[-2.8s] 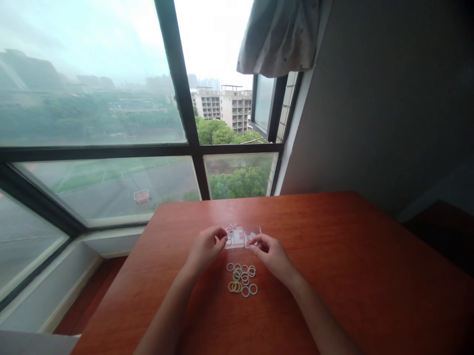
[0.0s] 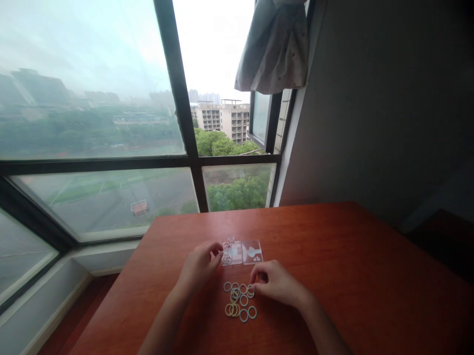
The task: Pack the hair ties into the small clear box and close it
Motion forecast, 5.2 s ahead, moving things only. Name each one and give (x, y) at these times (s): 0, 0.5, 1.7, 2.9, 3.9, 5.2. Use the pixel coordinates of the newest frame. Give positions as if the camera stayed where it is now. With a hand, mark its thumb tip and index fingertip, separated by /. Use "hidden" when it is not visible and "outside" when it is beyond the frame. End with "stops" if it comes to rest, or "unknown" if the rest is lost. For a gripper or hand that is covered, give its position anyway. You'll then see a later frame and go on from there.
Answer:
white hair tie: (250, 289) (250, 288) (248, 264) hidden hidden hidden
white hair tie: (243, 289) (243, 289) (243, 289) (242, 289) (248, 263) hidden
left hand: (221, 254)/(223, 254) (220, 253)/(223, 254) (243, 265)/(244, 270) (220, 253)/(222, 254) (245, 265)/(245, 269) (220, 251)/(222, 253)
right hand: (256, 288)/(252, 286) (255, 293)/(252, 291) (250, 266)/(252, 265) (245, 287)/(244, 285) (250, 262)/(249, 264) (239, 284)/(240, 282)

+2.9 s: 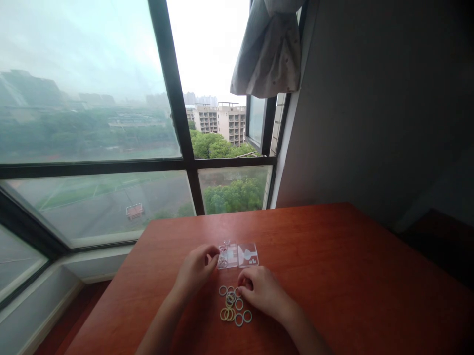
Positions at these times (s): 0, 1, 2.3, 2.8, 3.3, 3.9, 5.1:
white hair tie: (238, 293) (244, 266) hidden hidden hidden hidden hidden
pale blue hair tie: (230, 291) hidden (233, 289) (242, 283) (242, 267) hidden hidden
left hand: (216, 257)/(218, 258) (241, 268)/(241, 272) (216, 255)/(218, 257) (218, 256)/(220, 258) (237, 270)/(240, 272) (219, 258)/(220, 260) (218, 257)/(220, 258)
right hand: (242, 290)/(240, 289) (247, 265)/(245, 267) (236, 288)/(236, 286) (245, 281)/(244, 283) (244, 267)/(244, 270) (245, 272)/(243, 273) (258, 289)/(253, 291)

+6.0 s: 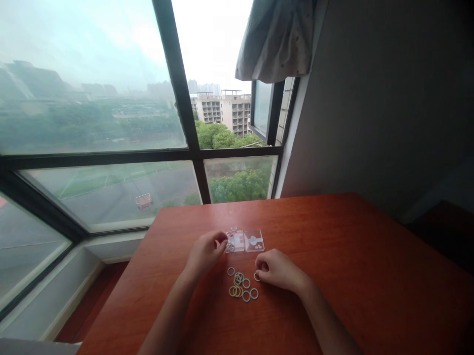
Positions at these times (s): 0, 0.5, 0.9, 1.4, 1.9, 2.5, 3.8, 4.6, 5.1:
cream hair tie: (258, 275) (248, 252) (249, 252) hidden hidden hidden hidden hidden hidden
pale mint hair tie: (246, 283) (246, 283) (246, 283) (246, 283) (246, 283) (248, 283) (250, 277) (248, 254) (247, 254)
left hand: (225, 243)/(227, 244) (244, 252)/(245, 255) (246, 255)/(248, 257) (235, 243)/(236, 246) (223, 237)/(224, 239) (224, 237)/(225, 239) (230, 241)/(232, 243) (246, 255)/(247, 258) (245, 253)/(246, 256)
right hand: (262, 273)/(258, 275) (253, 256)/(252, 257) (252, 254)/(251, 255) (254, 259)/(252, 261) (252, 277)/(250, 275) (253, 278)/(249, 281) (255, 273)/(252, 275) (251, 253)/(251, 256) (251, 254)/(251, 256)

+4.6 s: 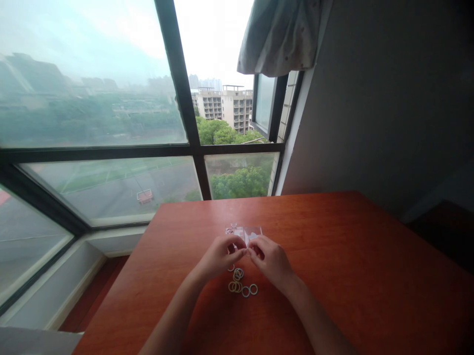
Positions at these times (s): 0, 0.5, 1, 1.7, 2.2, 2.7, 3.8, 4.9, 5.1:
pale mint hair tie: (247, 250) (247, 250) (250, 265) (250, 257) hidden hidden hidden hidden hidden
light green hair tie: (253, 289) (253, 289) (253, 289) (253, 289) (253, 289) (253, 289) (251, 264) (251, 247) (254, 260)
left hand: (245, 251)/(246, 254) (244, 249)/(246, 252) (243, 249)/(245, 253) (244, 247)/(244, 250) (239, 240)/(240, 243) (231, 237)/(232, 237) (233, 238)/(234, 240) (247, 251)/(249, 253) (245, 250)/(247, 253)
right hand: (251, 250)/(250, 253) (251, 250)/(250, 253) (251, 249)/(250, 251) (252, 255)/(251, 255) (254, 250)/(252, 253) (260, 285)/(253, 279) (255, 260)/(254, 263) (255, 248)/(254, 250) (255, 249)/(253, 250)

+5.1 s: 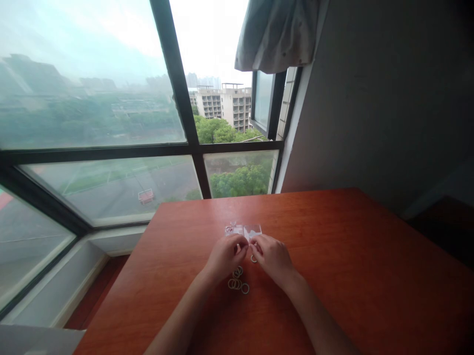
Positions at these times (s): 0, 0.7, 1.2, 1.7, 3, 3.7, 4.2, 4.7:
light green hair tie: (254, 257) (252, 256) (250, 247) hidden hidden hidden hidden hidden
light blue hair tie: (238, 271) (238, 271) (238, 271) (238, 271) (241, 273) (243, 274) (243, 274) (246, 246)
left hand: (244, 248)/(247, 251) (238, 240)/(239, 242) (246, 250)/(247, 253) (231, 237)/(234, 236) (222, 233)/(224, 234) (222, 234)/(224, 234) (224, 235)/(226, 236) (243, 246)/(245, 248)
right hand: (255, 246)/(252, 248) (254, 253)/(254, 254) (253, 247)/(252, 248) (254, 254)/(250, 253) (246, 272)/(240, 273) (248, 272)/(244, 276) (247, 273)/(244, 276) (250, 248)/(249, 250)

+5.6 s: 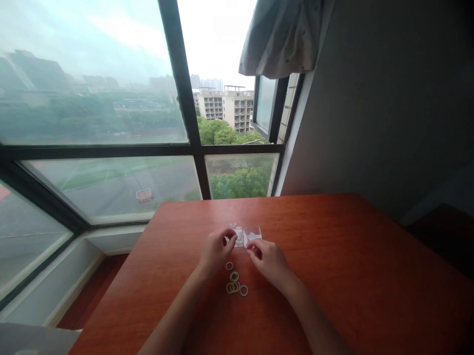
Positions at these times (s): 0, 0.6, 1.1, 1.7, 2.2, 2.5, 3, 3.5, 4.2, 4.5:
light blue hair tie: (229, 265) (229, 265) (229, 266) (240, 264) (247, 248) (248, 247) hidden hidden hidden hidden
left hand: (236, 238)/(237, 241) (227, 235)/(228, 237) (227, 236)/(227, 239) (230, 237)/(231, 239) (241, 246)/(241, 248) (243, 249)/(245, 251) (237, 240)/(238, 243) (230, 235)/(232, 234) (227, 233)/(229, 232) (227, 233)/(229, 231)
right hand: (251, 251)/(247, 251) (243, 262)/(238, 257) (232, 264)/(235, 265) (243, 261)/(244, 262) (251, 247)/(251, 248) (251, 245)/(250, 246) (250, 248)/(250, 249) (249, 257)/(247, 257) (242, 273)/(238, 272) (247, 280)/(247, 277)

